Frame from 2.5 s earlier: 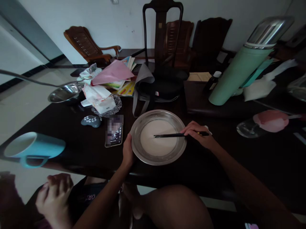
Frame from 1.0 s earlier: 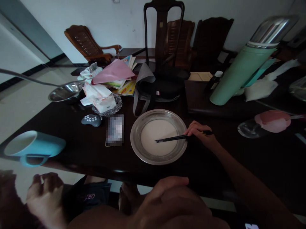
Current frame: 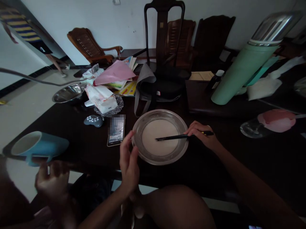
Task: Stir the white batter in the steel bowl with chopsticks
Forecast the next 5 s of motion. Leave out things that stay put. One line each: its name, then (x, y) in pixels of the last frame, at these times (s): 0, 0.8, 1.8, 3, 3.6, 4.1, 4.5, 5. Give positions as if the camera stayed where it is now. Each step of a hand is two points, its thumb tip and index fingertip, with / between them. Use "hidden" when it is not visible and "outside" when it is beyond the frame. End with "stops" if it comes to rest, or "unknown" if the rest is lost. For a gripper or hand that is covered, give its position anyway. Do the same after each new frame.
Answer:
left hand: (135, 150)/(130, 135) (132, 131)/(137, 133) stops

